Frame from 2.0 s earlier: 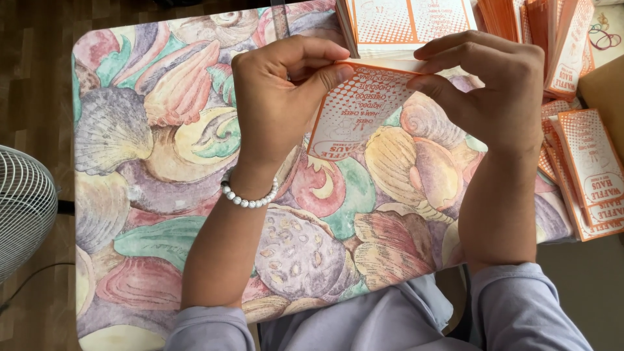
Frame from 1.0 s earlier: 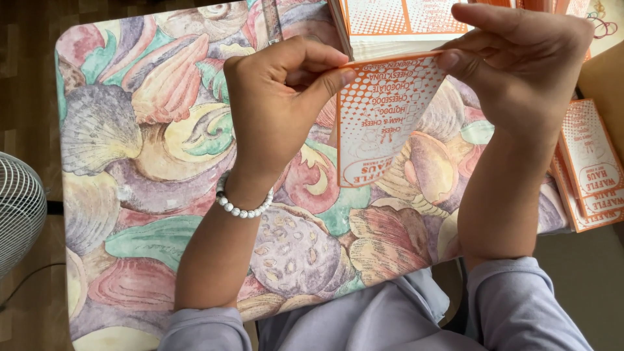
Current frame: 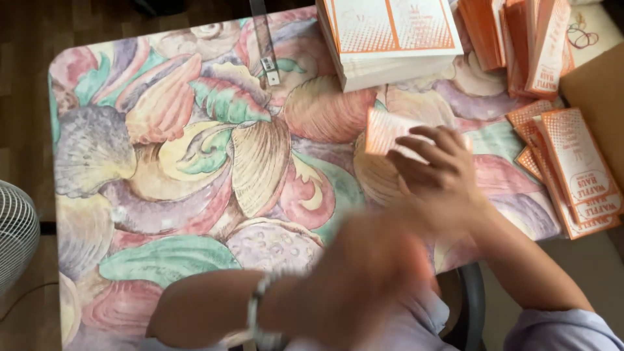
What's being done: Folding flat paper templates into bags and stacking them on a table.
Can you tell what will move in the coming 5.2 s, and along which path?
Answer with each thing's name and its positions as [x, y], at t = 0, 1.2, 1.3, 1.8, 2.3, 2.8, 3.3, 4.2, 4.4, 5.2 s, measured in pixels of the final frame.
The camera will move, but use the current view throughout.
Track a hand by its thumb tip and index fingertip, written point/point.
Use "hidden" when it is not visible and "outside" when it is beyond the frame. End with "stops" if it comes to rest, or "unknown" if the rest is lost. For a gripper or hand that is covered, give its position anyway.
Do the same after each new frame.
folded orange and white paper bag: [414, 138] [408, 160] [409, 161] [409, 161] [409, 162] [407, 163] [400, 163] [406, 161] [403, 161] [400, 170]
left hand: [385, 124]/[366, 112] [383, 161]/[392, 142] [374, 167]/[384, 144] [369, 173]/[379, 143] [367, 177]/[379, 141] [366, 178]/[379, 141] [366, 179]/[379, 142] [362, 182]/[378, 145] [365, 183]/[377, 143] [380, 146]/[374, 139]
right hand: [397, 157]/[396, 161] [376, 187]/[376, 183] [377, 187]/[375, 180] [408, 190]/[406, 183] [423, 193]/[419, 187] [424, 193]/[420, 188] [410, 143]/[399, 144] [420, 195]/[416, 193] [408, 162]/[396, 146] [426, 147]/[432, 138]

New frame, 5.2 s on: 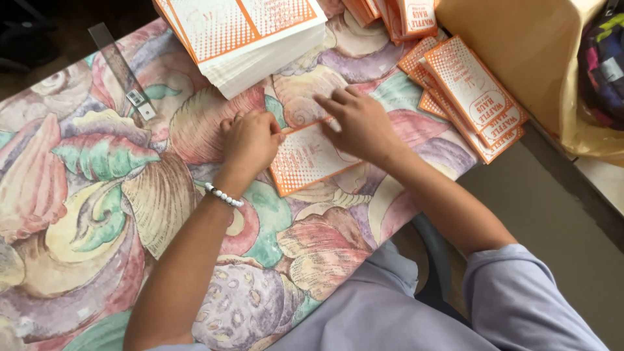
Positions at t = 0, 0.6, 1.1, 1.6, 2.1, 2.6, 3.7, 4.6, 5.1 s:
folded orange and white paper bag: [312, 156] [453, 82] stops
thin bunch of flat printed paper templates: [244, 14] [244, 14] [244, 14] [244, 14] outside outside [245, 4] [238, 2] [240, 8]
left hand: [286, 138]/[278, 134] [341, 309]/[321, 298] unknown
right hand: [325, 126]/[325, 117] [478, 40]/[487, 64] [269, 78]/[263, 87] [247, 64]/[230, 14] [251, 44]/[241, 43] [245, 34]/[250, 34] [237, 43]/[239, 38] [240, 31]/[245, 27] [241, 37]/[241, 32]

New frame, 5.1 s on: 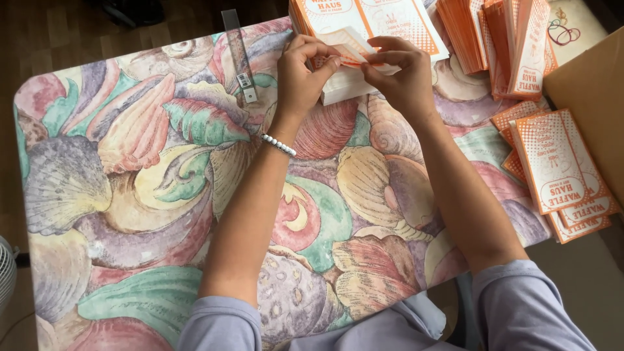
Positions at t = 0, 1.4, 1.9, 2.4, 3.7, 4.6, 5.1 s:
thin bunch of flat printed paper templates: [359, 34] [433, 103] [419, 112] [415, 99] [387, 103] [391, 103] [391, 107]
left hand: [339, 60]/[338, 57] [400, 94]/[380, 105] [385, 109]/[369, 118] [381, 99]/[372, 107] [338, 103]/[340, 98] [339, 107]/[339, 99] [338, 108]/[338, 111]

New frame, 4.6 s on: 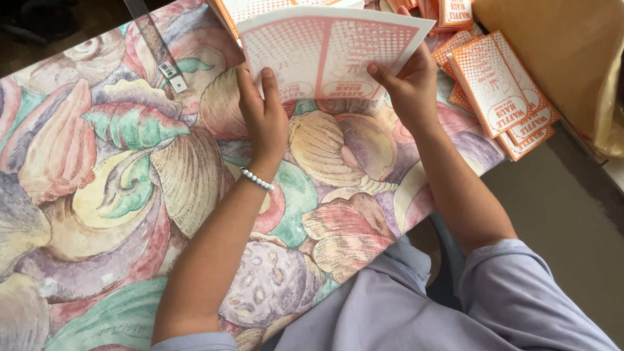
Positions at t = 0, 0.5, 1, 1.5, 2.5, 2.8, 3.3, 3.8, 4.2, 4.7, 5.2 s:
thin bunch of flat printed paper templates: [324, 59] [325, 63] [328, 58] [317, 64] [347, 173] [341, 175] [337, 174] stops
left hand: [265, 71]/[265, 63] [264, 74]/[268, 77] [270, 73]/[270, 66] [265, 76]/[263, 68] [241, 140]/[240, 121] [287, 145]/[286, 134] [276, 145]/[276, 140] [269, 141]/[274, 139] [270, 143]/[267, 146] [280, 145]/[278, 146] [270, 149]/[255, 176]
right hand: [369, 66]/[392, 27] [369, 67]/[385, 51] [367, 69]/[381, 55] [321, 21]/[346, 16] [338, 116]/[332, 113] [332, 123]/[326, 122] [321, 124]/[321, 125] [322, 123]/[323, 124] [337, 118]/[321, 122] [335, 130]/[316, 128] [348, 141]/[316, 136]

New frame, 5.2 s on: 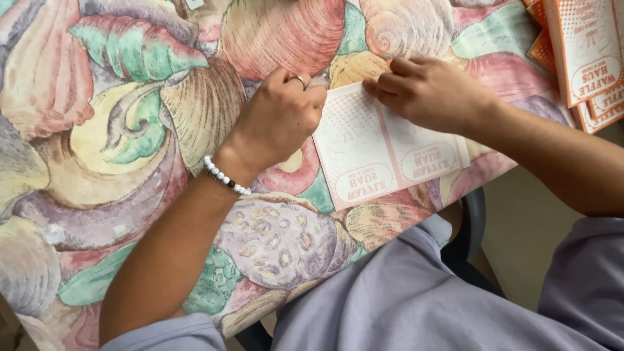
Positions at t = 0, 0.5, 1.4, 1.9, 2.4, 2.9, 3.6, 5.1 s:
left hand: [311, 95]/[290, 127] [317, 96]/[301, 120] [311, 100]/[298, 122] [316, 98]/[303, 119] [328, 124]/[351, 85] [335, 121]/[338, 92] [346, 115]/[349, 83] [353, 112]/[377, 72]
right hand: [401, 93]/[364, 83] [390, 87]/[353, 78] [391, 86]/[345, 80] [390, 85]/[342, 81] [383, 94]/[351, 83] [379, 87]/[381, 82] [439, 55]/[422, 62] [429, 68]/[402, 64]

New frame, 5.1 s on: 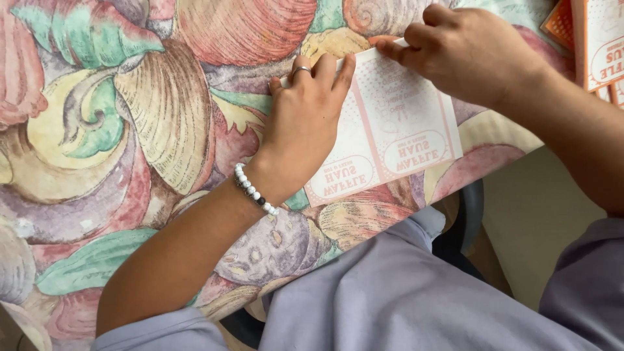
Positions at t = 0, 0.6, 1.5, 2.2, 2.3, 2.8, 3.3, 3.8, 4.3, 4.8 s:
thin bunch of flat printed paper templates: [366, 122] [365, 119] [369, 122] [366, 125] [367, 131] [364, 124] [370, 121] [367, 121] [412, 100] [418, 54]
left hand: [325, 100]/[351, 53] [324, 89]/[354, 52] [328, 95]/[363, 47] [297, 104]/[309, 65] [299, 106]/[306, 75] [300, 102]/[303, 71] [296, 103]/[305, 73] [384, 96]/[366, 40] [368, 78]/[337, 84] [341, 82]/[342, 79]
right hand: [416, 47]/[385, 42] [408, 37]/[423, 48] [464, 35]/[444, 22] [355, 69]/[340, 66] [328, 81]/[327, 81] [374, 60]/[374, 60] [432, 49]/[435, 54] [435, 45]/[421, 44] outside [462, 56]/[490, 10]

